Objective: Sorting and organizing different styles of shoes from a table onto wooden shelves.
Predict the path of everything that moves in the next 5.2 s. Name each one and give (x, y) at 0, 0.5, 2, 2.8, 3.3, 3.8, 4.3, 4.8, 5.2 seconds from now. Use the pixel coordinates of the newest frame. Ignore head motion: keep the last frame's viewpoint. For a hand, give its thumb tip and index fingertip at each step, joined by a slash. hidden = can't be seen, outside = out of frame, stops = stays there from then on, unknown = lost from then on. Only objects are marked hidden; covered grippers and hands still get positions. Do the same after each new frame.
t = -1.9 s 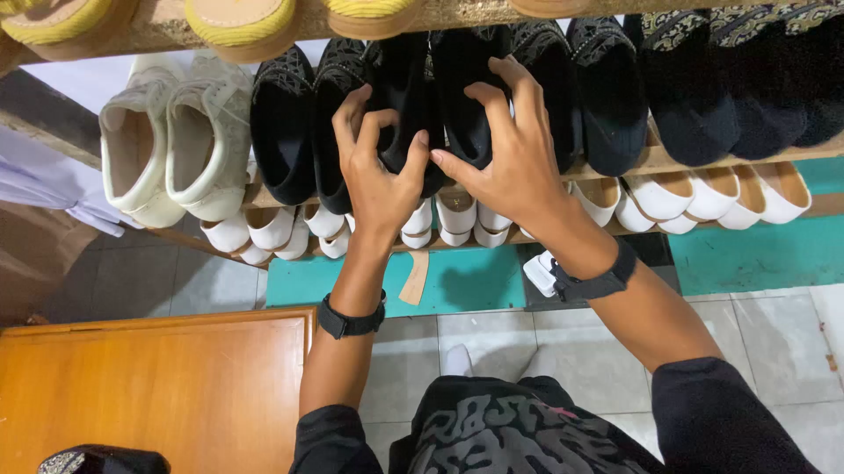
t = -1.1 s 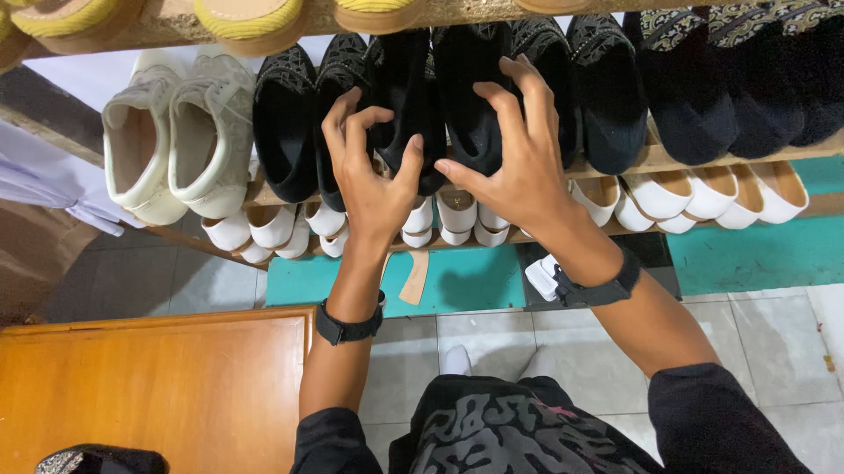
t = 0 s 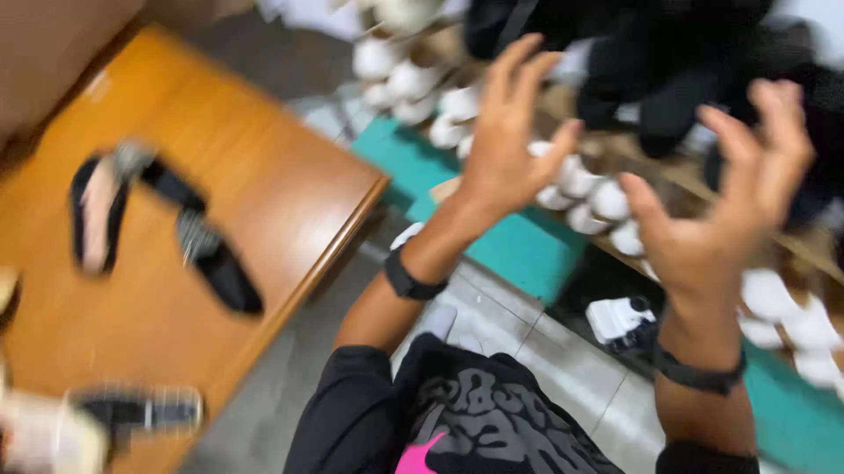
left hand: (562, 120)/(542, 52) (269, 373)/(234, 363) outside outside outside outside outside outside outside
right hand: (621, 180)/(700, 122) (367, 312)/(357, 290) outside outside outside outside outside outside outside

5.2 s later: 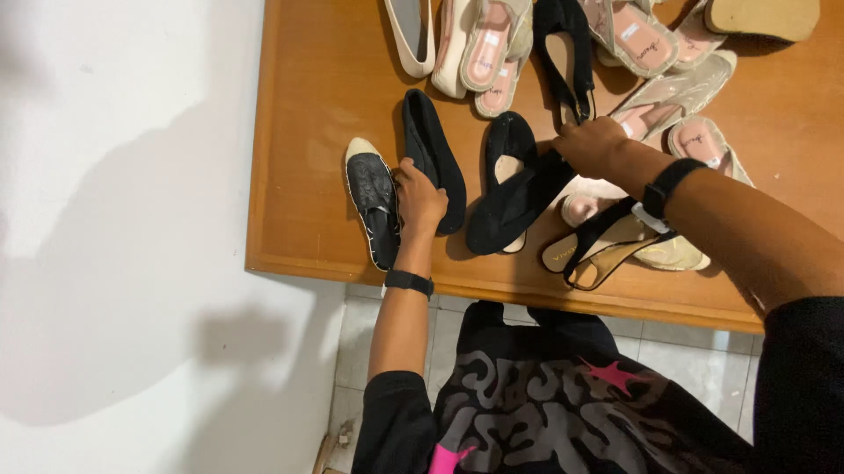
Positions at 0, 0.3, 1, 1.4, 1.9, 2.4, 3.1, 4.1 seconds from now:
plain black flat shoe: (521, 200) (532, 184) (426, 151) (419, 154) (422, 141) (561, 142) (661, 207) (579, 219)
plain black flat shoe: (433, 155) (427, 158) (426, 181) (416, 186) (436, 165) (519, 158) (601, 187) (653, 206)
left hand: (441, 191)/(407, 160) (444, 193)/(399, 157) (422, 182)/(407, 172) (422, 184)/(406, 171) (418, 174)/(413, 167) (463, 186)/(450, 171) (534, 189)/(535, 186) (507, 233)/(490, 235)
right hand: (579, 158)/(561, 146) (602, 146)/(590, 136) (491, 182)/(495, 181) (469, 198)/(474, 178) (462, 200)/(466, 184) (609, 182)/(619, 158) (655, 250)/(671, 246) (601, 231)/(598, 224)

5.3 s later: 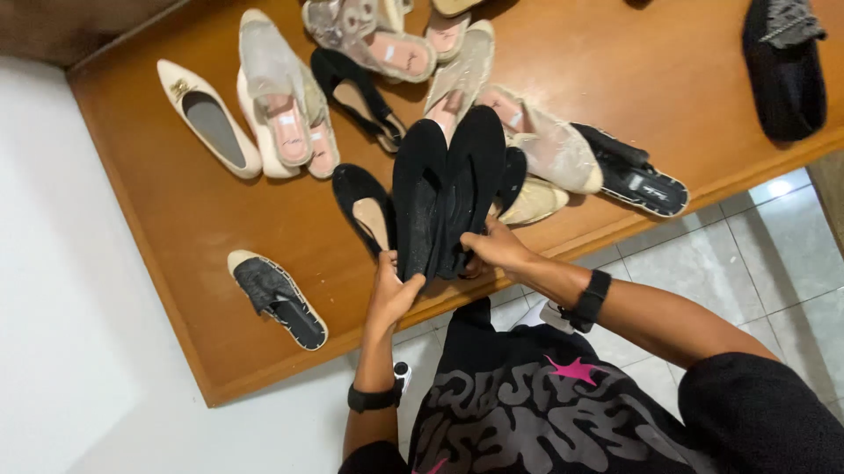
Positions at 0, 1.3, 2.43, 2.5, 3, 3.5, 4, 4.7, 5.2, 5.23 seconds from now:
plain black flat shoe: (472, 184) outside outside outside outside outside outside outside outside outside
plain black flat shoe: (419, 198) outside outside outside outside outside outside outside outside outside
left hand: (420, 274)/(406, 254) outside outside outside outside outside outside outside outside outside
right hand: (464, 240)/(466, 230) outside outside outside outside outside outside outside outside outside

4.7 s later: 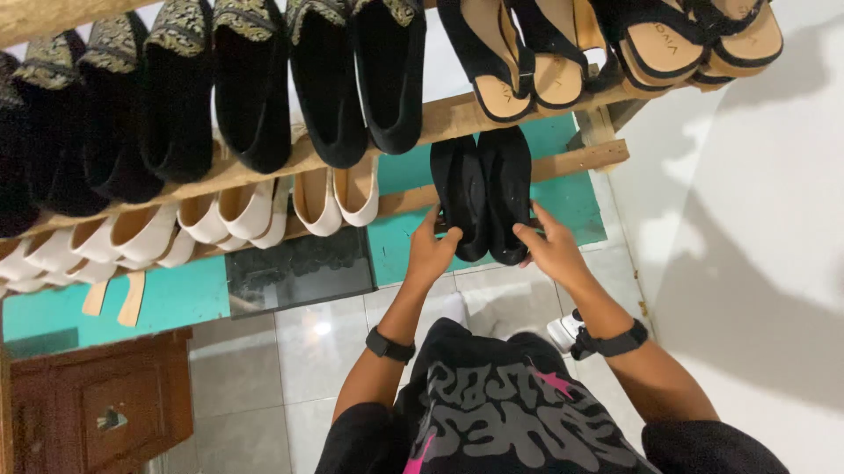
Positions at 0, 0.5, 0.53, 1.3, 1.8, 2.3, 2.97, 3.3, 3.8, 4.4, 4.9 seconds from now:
plain black flat shoe: (508, 192) (574, 160) (579, 157) (607, 147) (602, 151) (606, 132) hidden hidden hidden hidden hidden
plain black flat shoe: (460, 195) (530, 161) (535, 158) (577, 145) (575, 149) (565, 139) hidden hidden hidden hidden hidden
left hand: (456, 230)/(441, 201) (521, 176)/(505, 154) (526, 172)/(510, 151) (566, 152)/(544, 127) (567, 153)/(545, 135) (545, 174)/(517, 161) outside outside outside outside outside
right hand: (516, 227)/(523, 197) (593, 176)/(590, 151) (598, 170)/(596, 145) (628, 138)/(629, 114) (614, 139)/(618, 125) (651, 134)/(647, 119) (336, 386)/(330, 392) outside outside outside outside

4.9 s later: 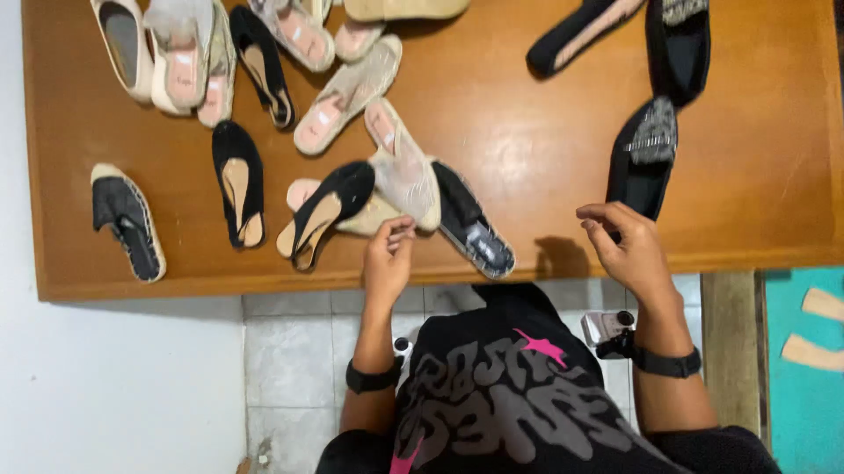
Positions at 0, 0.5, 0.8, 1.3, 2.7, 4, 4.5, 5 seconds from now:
black loafer with gold and white pattern: (584, 32) (584, 32) (584, 32) (584, 32) (612, 9) (528, 28) (481, 63) (485, 73)
black loafer with gold and white pattern: (679, 45) (679, 45) (679, 45) (679, 45) (656, 92) outside (541, 33) (538, 58)
black loafer with silver pattern: (642, 165) (640, 170) (639, 172) (598, 155) (574, 139) stops
black espadrille mule: (471, 224) (472, 219) (472, 220) (481, 215) (493, 191) stops
left hand: (408, 235)/(409, 222) (478, 197)/(464, 166) (478, 216)/(468, 177) (476, 190)/(483, 178) (570, 66)/(555, 29) (501, 97)/(509, 96) (477, 116)/(464, 102) (486, 128)/(474, 134)
right hand: (586, 215)/(579, 207) (646, 168)/(661, 152) (651, 161)/(667, 153) (631, 125)/(634, 113) (647, 167)/(645, 163) (564, 61)/(566, 53) (512, 98)/(510, 81) (524, 138)/(527, 135)

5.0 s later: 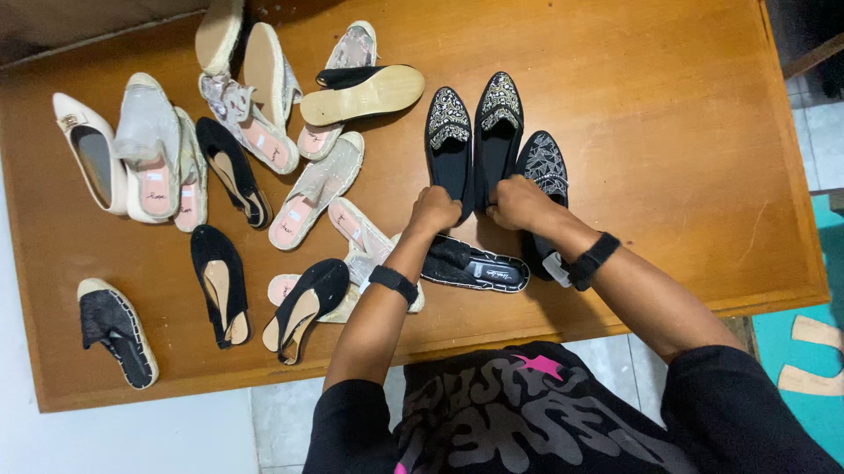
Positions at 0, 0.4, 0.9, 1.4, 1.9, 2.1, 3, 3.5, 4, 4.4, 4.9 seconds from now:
black loafer with gold and white pattern: (450, 149) (458, 146) (469, 127) (508, 254) (690, 433) outside outside outside outside outside outside
black loafer with gold and white pattern: (497, 136) (506, 138) (548, 134) (602, 255) (762, 468) outside outside outside outside outside outside
left hand: (456, 203)/(447, 207) (467, 186)/(463, 176) (501, 219)/(474, 161) (510, 340)/(502, 285) outside/(661, 444) outside outside outside outside outside outside
right hand: (493, 214)/(496, 208) (505, 178)/(522, 186) (531, 222)/(605, 143) (566, 329)/(609, 283) outside outside outside outside outside outside outside

